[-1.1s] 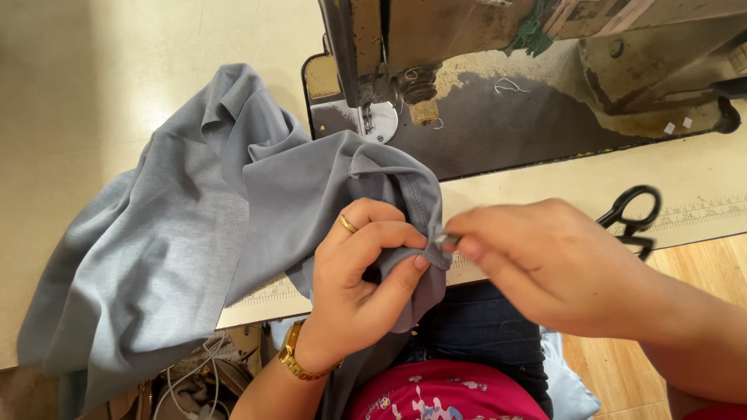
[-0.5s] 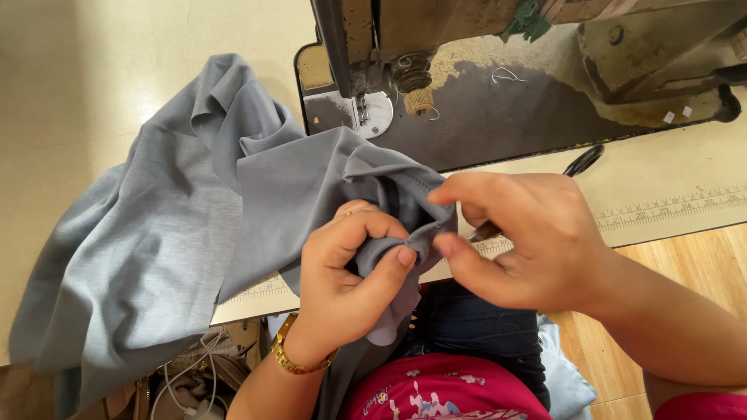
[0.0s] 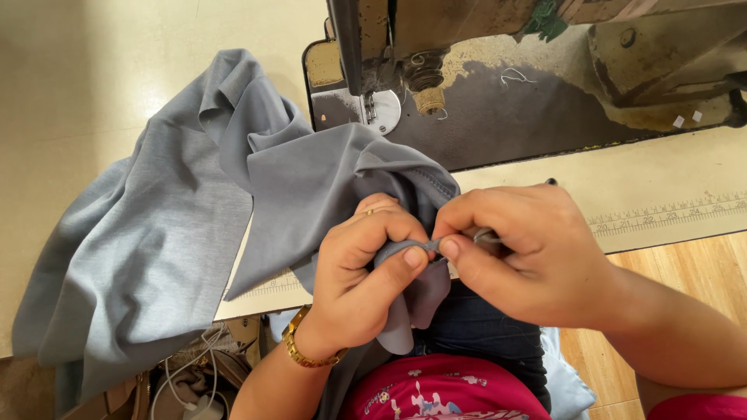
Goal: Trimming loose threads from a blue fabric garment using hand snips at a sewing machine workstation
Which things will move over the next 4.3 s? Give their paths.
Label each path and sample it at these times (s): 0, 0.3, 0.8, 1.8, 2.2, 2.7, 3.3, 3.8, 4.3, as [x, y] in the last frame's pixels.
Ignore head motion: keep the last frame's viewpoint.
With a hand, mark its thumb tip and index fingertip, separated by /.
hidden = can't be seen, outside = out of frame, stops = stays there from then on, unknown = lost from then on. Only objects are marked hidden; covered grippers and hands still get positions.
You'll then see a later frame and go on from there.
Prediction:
blue-gray fabric garment: [237, 207] [239, 204] [244, 201] [245, 197] [249, 197] [249, 197] [248, 199] [246, 199] [242, 199]
black-handled scissors: [519, 212] [517, 219] [552, 213] [584, 225] [600, 231] [614, 236] [616, 230] [596, 192] [561, 156]
left hand: [420, 250]/[422, 259] [426, 242]/[421, 235] [429, 229]/[417, 237] [397, 229]/[384, 226] [406, 229]/[392, 229] [405, 229]/[392, 236] [406, 229]/[397, 238] [411, 223]/[410, 225] [407, 225]/[417, 230]
right hand: [446, 237]/[448, 244] [461, 228]/[435, 196] [451, 239]/[449, 222] [465, 225]/[421, 205] [474, 227]/[425, 203] [453, 224]/[426, 200] [445, 219]/[440, 199] [443, 224]/[439, 199] [446, 205]/[445, 202]

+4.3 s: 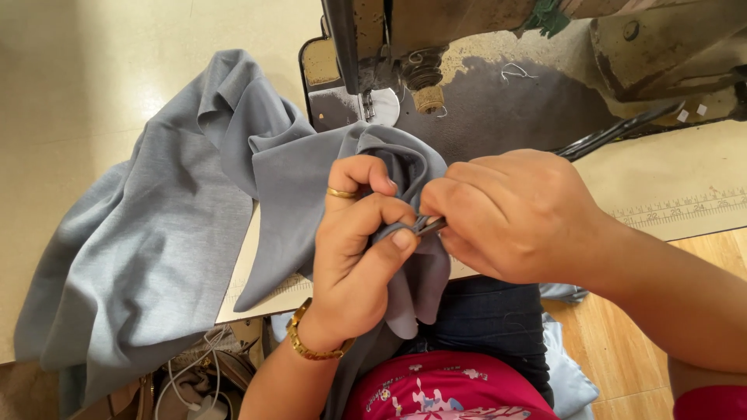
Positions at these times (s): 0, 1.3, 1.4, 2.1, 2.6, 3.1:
blue-gray fabric garment: [237, 207] [216, 237] [211, 236] [223, 234] [239, 233] [222, 231]
black-handled scissors: [563, 157] [433, 203] [436, 199] [545, 176] [587, 142] [593, 146]
left hand: [406, 230]/[416, 234] [343, 230]/[358, 247] [342, 228]/[358, 246] [397, 216]/[395, 208] [405, 220]/[400, 231] [323, 235]/[323, 224]
right hand: [445, 209]/[444, 205] [383, 232]/[390, 241] [388, 231]/[393, 236] [457, 171]/[454, 137] [498, 157]/[499, 168] [490, 128]/[487, 122]

